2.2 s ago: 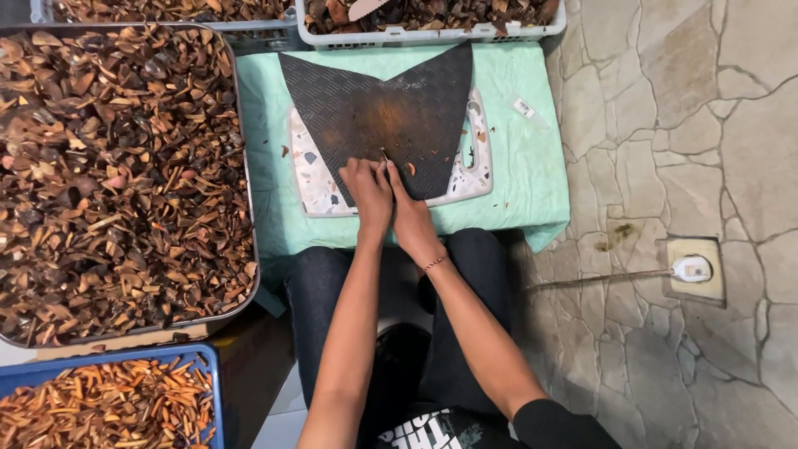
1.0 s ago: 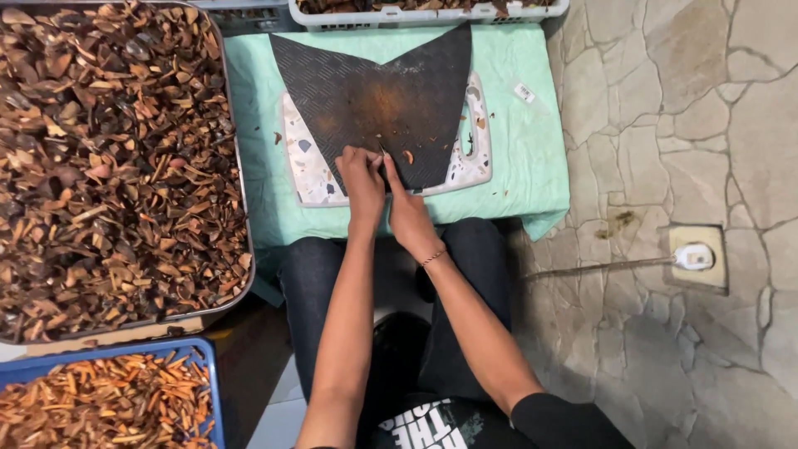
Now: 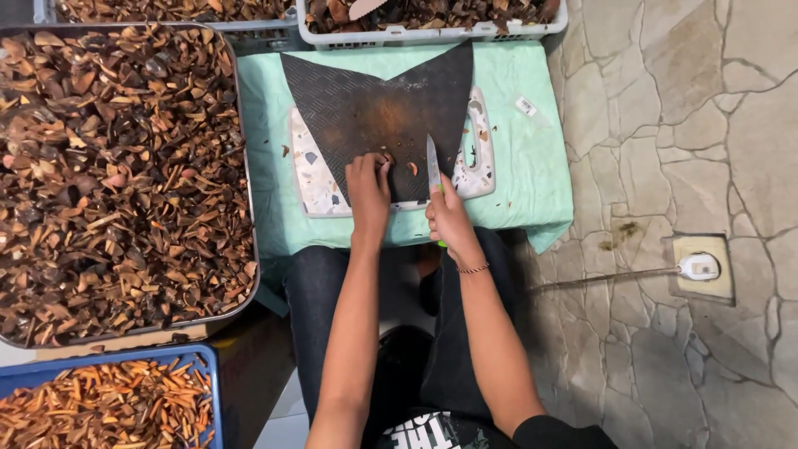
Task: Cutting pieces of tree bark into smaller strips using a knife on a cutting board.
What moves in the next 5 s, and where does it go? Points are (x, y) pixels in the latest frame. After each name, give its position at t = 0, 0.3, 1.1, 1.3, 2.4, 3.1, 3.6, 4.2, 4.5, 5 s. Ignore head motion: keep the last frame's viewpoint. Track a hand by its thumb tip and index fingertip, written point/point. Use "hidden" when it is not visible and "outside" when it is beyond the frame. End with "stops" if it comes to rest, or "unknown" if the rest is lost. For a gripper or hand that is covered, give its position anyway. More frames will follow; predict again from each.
small knife with green handle: (435, 183) (436, 187) (428, 188) (428, 192) (415, 193) (413, 193) (409, 187) (412, 198) stops
left hand: (387, 165)/(385, 163) (387, 164)/(385, 153) (396, 173)/(404, 160) (404, 173)/(397, 172) (397, 170)/(394, 171) (402, 175)/(401, 177) (399, 176)/(400, 179) (398, 171)/(395, 187) (399, 178)/(397, 181) (358, 153)/(361, 158)
right hand: (433, 187)/(432, 168) (435, 193)/(429, 181) (429, 203)/(424, 203) (429, 203)/(424, 203) (413, 202)/(416, 216) (412, 202)/(417, 211) (407, 197)/(413, 205) (410, 210)/(416, 216) (411, 207)/(417, 219) (415, 208)/(417, 228)

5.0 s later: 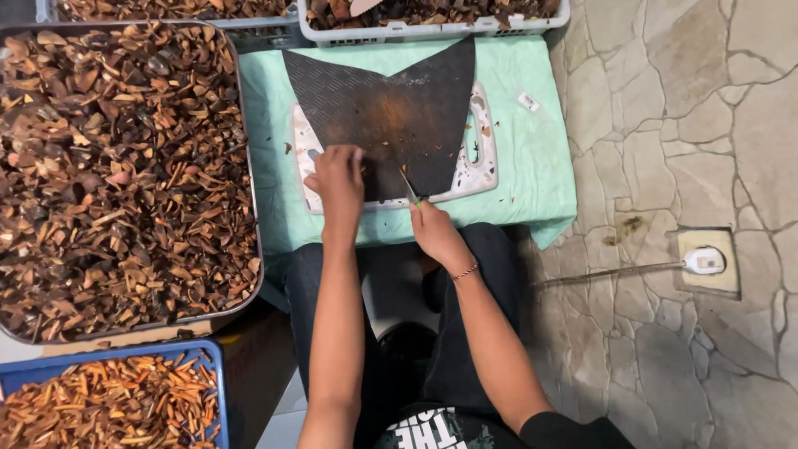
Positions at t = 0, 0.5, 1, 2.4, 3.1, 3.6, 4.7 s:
dark brown bark piece: hidden (364, 174) (392, 173) stops
left hand: (359, 150)/(362, 155) (367, 182)/(368, 171) (398, 176)/(397, 178) (396, 176)/(394, 177) (401, 176)/(398, 177) (392, 166)/(389, 180) (403, 172)/(395, 178)

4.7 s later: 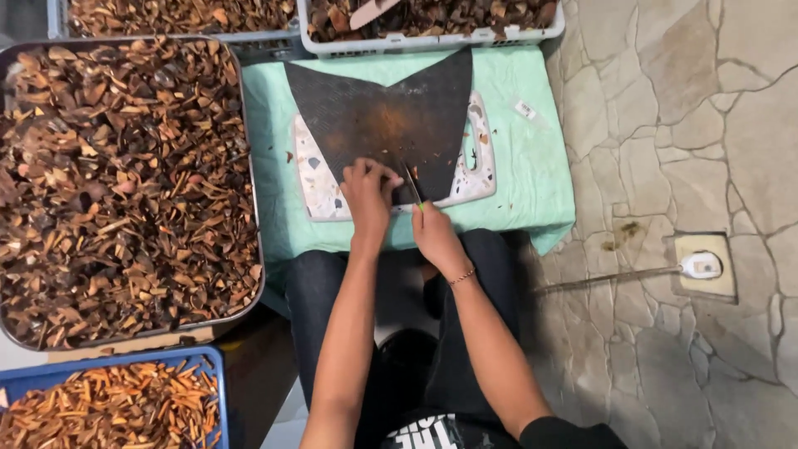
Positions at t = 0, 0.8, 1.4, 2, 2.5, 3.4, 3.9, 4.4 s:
left hand: (401, 178)/(393, 183) (397, 187)/(385, 184) (398, 192)/(388, 190) (395, 191)/(387, 184) (395, 192)/(386, 183) (392, 190)/(382, 178) (387, 176)/(385, 184) (378, 170)/(374, 180)

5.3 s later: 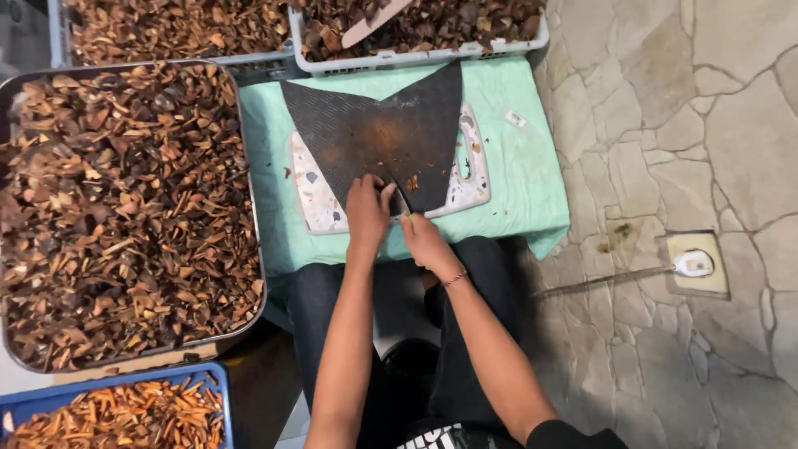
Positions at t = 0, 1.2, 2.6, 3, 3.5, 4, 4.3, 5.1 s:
small knife with green handle: (407, 210) (422, 201) (409, 214) (409, 216) (408, 212) (410, 207) (426, 197) (419, 214)
left hand: (390, 184)/(379, 186) (391, 176)/(394, 191) (397, 200)/(391, 187) (398, 200)/(393, 192) (396, 198)/(390, 197) (396, 192)/(389, 193) (390, 191)/(382, 187) (365, 179)/(363, 183)
right hand: (407, 213)/(409, 233) (417, 205)/(408, 219) (410, 221)/(409, 237) (410, 222)/(411, 234) (407, 223)/(412, 233) (408, 214)/(411, 231) (422, 205)/(423, 226) (416, 219)/(422, 234)

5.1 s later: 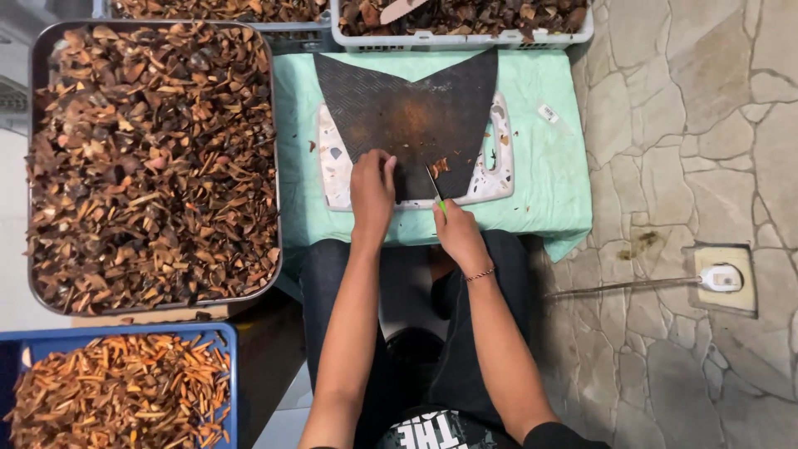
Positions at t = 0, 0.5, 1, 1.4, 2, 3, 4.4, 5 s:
small knife with green handle: (440, 200) (431, 199) (428, 207) (419, 215) (426, 208) (429, 193) (421, 191) (419, 189)
brown bark chunk: hidden hidden hidden hidden (227, 208) (411, 172) stops
left hand: (392, 158)/(390, 162) (285, 194)/(278, 216) (245, 244)/(238, 242) (237, 211)/(229, 209) (232, 209)/(226, 212) (414, 174)/(408, 160) (410, 176)/(409, 176) (412, 177)/(409, 175)
right hand: (438, 204)/(441, 221) (428, 202)/(431, 223) (420, 216)/(426, 235) (418, 221)/(419, 231) (418, 214)/(425, 232) (434, 221)/(426, 183) (427, 221)/(418, 186) (422, 220)/(415, 180)

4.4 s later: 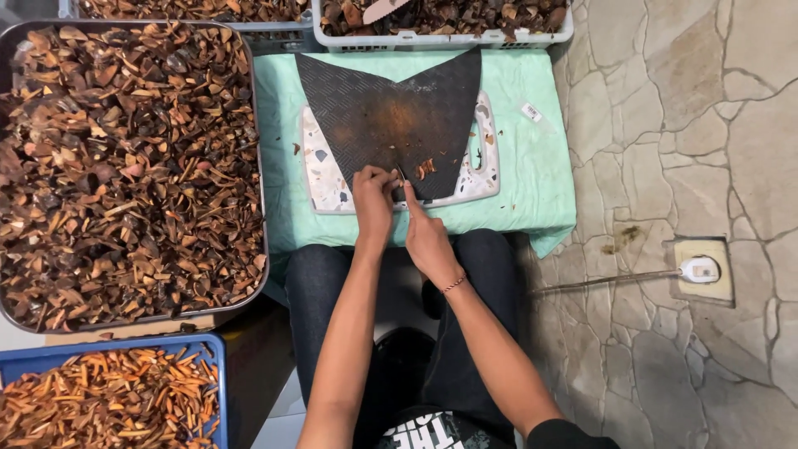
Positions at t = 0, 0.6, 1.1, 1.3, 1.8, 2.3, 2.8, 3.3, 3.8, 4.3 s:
left hand: (397, 176)/(396, 177) (399, 178)/(395, 176) (396, 176)/(396, 179) (397, 175)/(395, 178) (394, 172)/(395, 174) (395, 163)/(394, 172) (389, 164)/(390, 174) (369, 157)/(369, 150) (91, 84)/(106, 73) (73, 105)/(78, 110)
right hand: (416, 222)/(405, 187) (410, 221)/(402, 181) (417, 212)/(422, 226) (416, 210)/(422, 223) (408, 202)/(415, 215) (411, 199)/(413, 220) (415, 197)/(410, 215) (418, 198)/(412, 214) (412, 197)/(423, 218) (410, 196)/(422, 217)

